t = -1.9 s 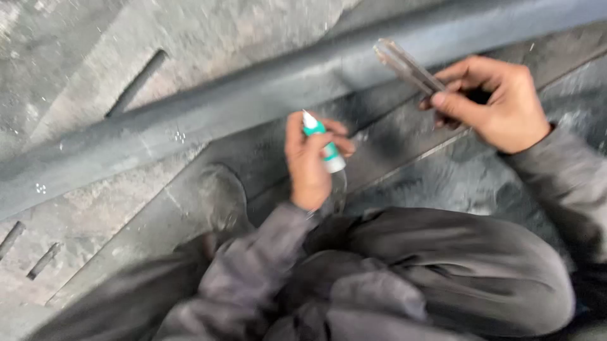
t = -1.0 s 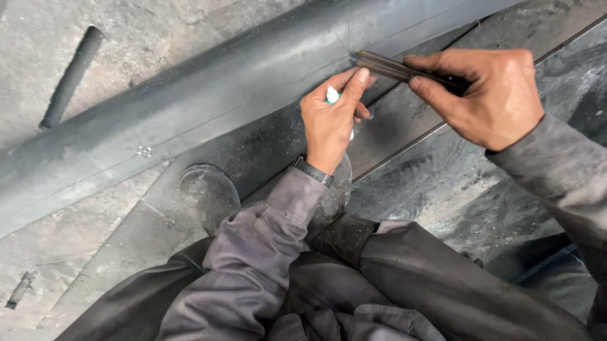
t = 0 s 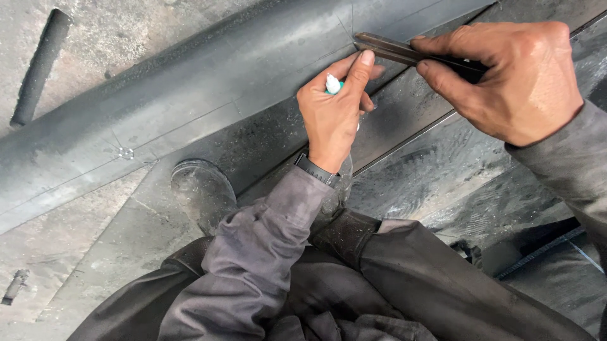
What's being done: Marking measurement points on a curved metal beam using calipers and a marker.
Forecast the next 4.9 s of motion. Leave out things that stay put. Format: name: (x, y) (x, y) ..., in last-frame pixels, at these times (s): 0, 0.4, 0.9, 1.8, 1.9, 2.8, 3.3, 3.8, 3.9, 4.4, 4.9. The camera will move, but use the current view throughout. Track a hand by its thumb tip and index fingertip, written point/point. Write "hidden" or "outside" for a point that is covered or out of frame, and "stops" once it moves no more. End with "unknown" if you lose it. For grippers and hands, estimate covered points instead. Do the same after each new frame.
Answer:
metal divider calipers: (417, 58) (416, 57) (412, 54) (350, 53) (348, 52) (401, 61) (388, 76) (379, 74) (378, 75) (373, 67) (420, 72)
green and white marker pen: (337, 90) (337, 88) (338, 91) (409, 116) (409, 118) (396, 118) (391, 116) (388, 121) (385, 121) (398, 123) (392, 121)
left hand: (367, 55)/(370, 54) (366, 56)/(369, 53) (365, 59)/(370, 54) (401, 68)/(409, 47) (397, 69)/(408, 46) (381, 50)/(403, 64) (381, 52)/(398, 61) (367, 56)/(403, 52) (358, 60)/(398, 47) (376, 64)/(406, 54) (396, 63)/(415, 51)
right hand: (425, 69)/(427, 41) (421, 70)/(427, 40) (418, 63)/(425, 39) (404, 67)/(401, 47) (407, 71)/(401, 49) (405, 74)/(423, 73) (452, 86)/(411, 59) (412, 119)/(396, 76) (399, 122)/(400, 86) (369, 87)/(386, 66) (456, 94)/(447, 95)

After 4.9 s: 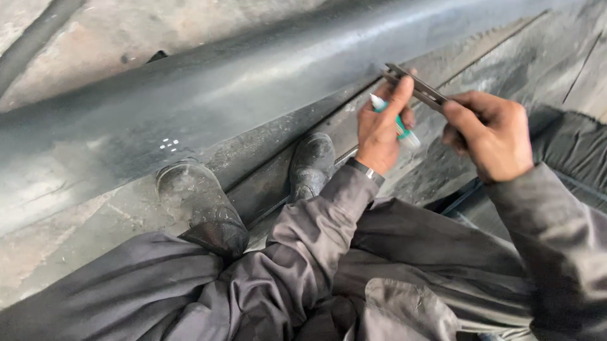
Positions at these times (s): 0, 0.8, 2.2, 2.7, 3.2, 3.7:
metal divider calipers: (425, 92) (411, 90) (416, 71) (383, 64) (418, 69) (424, 83)
green and white marker pen: (396, 124) (383, 113) (391, 118) (390, 122) (390, 126) (397, 133)
left hand: (407, 83)/(413, 76) (400, 78)/(397, 67) (399, 77)/(408, 80) (400, 84)/(400, 72) (397, 86)/(403, 79) (398, 97)/(409, 100)
right hand: (451, 109)/(440, 109) (434, 97)/(423, 107) (436, 72)/(441, 76) (414, 69)/(429, 63) (431, 74)/(443, 64) (438, 110)/(464, 113)

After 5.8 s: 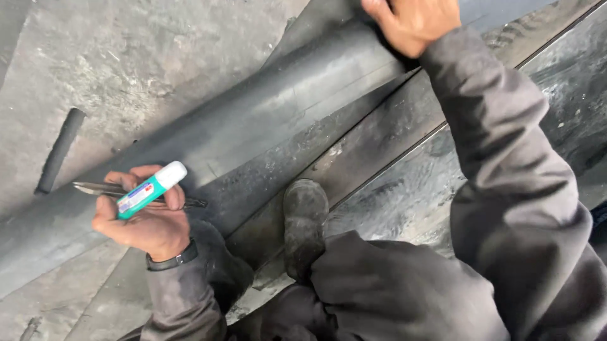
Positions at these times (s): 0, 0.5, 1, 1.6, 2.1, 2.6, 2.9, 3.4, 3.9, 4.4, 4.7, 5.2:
metal divider calipers: (119, 192) (124, 182) (123, 163) (127, 172) (143, 178) (314, 179) (256, 174) (157, 135) stops
green and white marker pen: (150, 191) (164, 182) (155, 161) (157, 169) (171, 178) (341, 189) (365, 139) (353, 104) (346, 101) (344, 102) (346, 102) (343, 106)
left hand: (94, 198)/(137, 189) (112, 189)/(143, 177) (105, 176)/(137, 162) (107, 177)/(136, 166) (123, 179)/(154, 168) (315, 192)/(319, 184) (280, 172)/(257, 167) (163, 136)/(152, 146) (160, 141)/(142, 132) (159, 137)/(138, 122) (159, 135)/(141, 124) (161, 137)/(146, 128)

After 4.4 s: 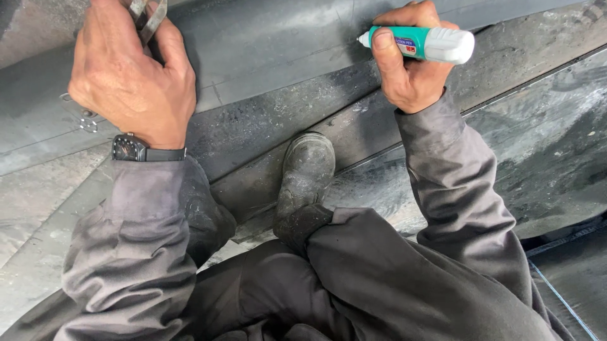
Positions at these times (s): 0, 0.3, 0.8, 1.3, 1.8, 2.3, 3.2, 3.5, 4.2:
green and white marker pen: (417, 44) (422, 44) (412, 50) (412, 50) (419, 59) (406, 44) (420, 37) (414, 38) (416, 42)
left hand: (150, 33)/outside (151, 27)/(125, 0) (154, 33)/(133, 9) (154, 33)/(133, 10) (154, 32)/(135, 14) (153, 29)/(137, 23) (152, 28)/(133, 14) (154, 29)/outside (153, 29)/outside
right hand: (373, 33)/(380, 24) (381, 37)/(385, 26) (366, 44)/(375, 35) (366, 45)/(374, 35) (377, 45)/(386, 35) (359, 37)/(368, 30) (376, 27)/(383, 24) (368, 27)/(377, 21) (370, 33)/(377, 28)

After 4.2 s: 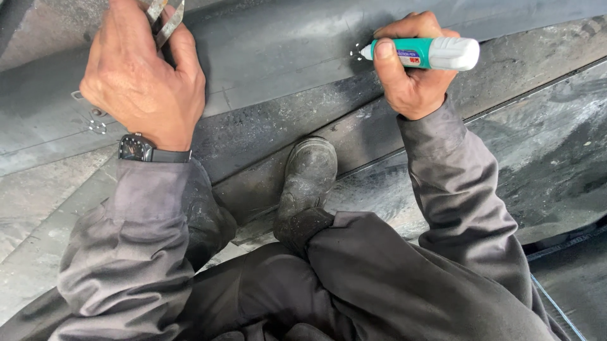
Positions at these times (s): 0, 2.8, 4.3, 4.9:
metal divider calipers: (163, 26) outside outside outside
green and white marker pen: (421, 54) outside outside (548, 54)
left hand: (164, 36)/(141, 7) outside outside (598, 39)/(580, 33)
right hand: (377, 44)/(383, 39) outside outside outside

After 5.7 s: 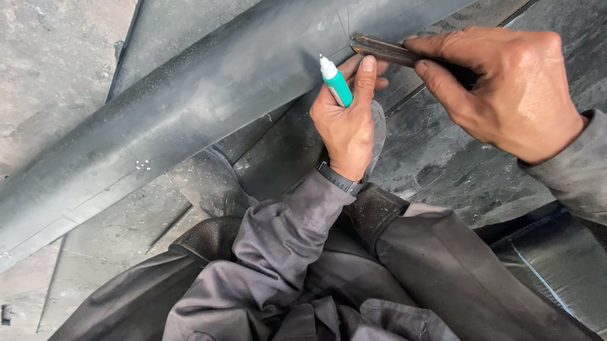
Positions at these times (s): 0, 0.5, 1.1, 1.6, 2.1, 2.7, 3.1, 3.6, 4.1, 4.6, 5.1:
metal divider calipers: (412, 58) (410, 57) (399, 55) (394, 56) (400, 57) (372, 58) (350, 61) (398, 51) (394, 73) (377, 76) (355, 78)
green and white marker pen: (336, 82) (335, 82) (337, 84) (337, 88) (337, 88) (363, 116) (361, 104) (368, 97) (354, 77) (348, 84) (345, 98)
left hand: (368, 64)/(369, 53) (367, 64)/(370, 53) (365, 65)/(368, 53) (364, 72)/(364, 50) (364, 71)/(364, 53) (381, 98)/(388, 82) (379, 88)/(390, 77) (387, 78)/(406, 68) (380, 61)/(395, 65) (371, 69)/(384, 82) (356, 78)/(378, 73)
right hand: (423, 67)/(420, 41) (420, 69)/(419, 41) (408, 71)/(408, 42) (406, 66)/(404, 41) (413, 71)/(411, 44) (424, 61)/(395, 47) (405, 84)/(428, 50) (408, 59)/(416, 38) (395, 90)/(430, 53) (423, 109)/(406, 78) (388, 110)/(385, 88)

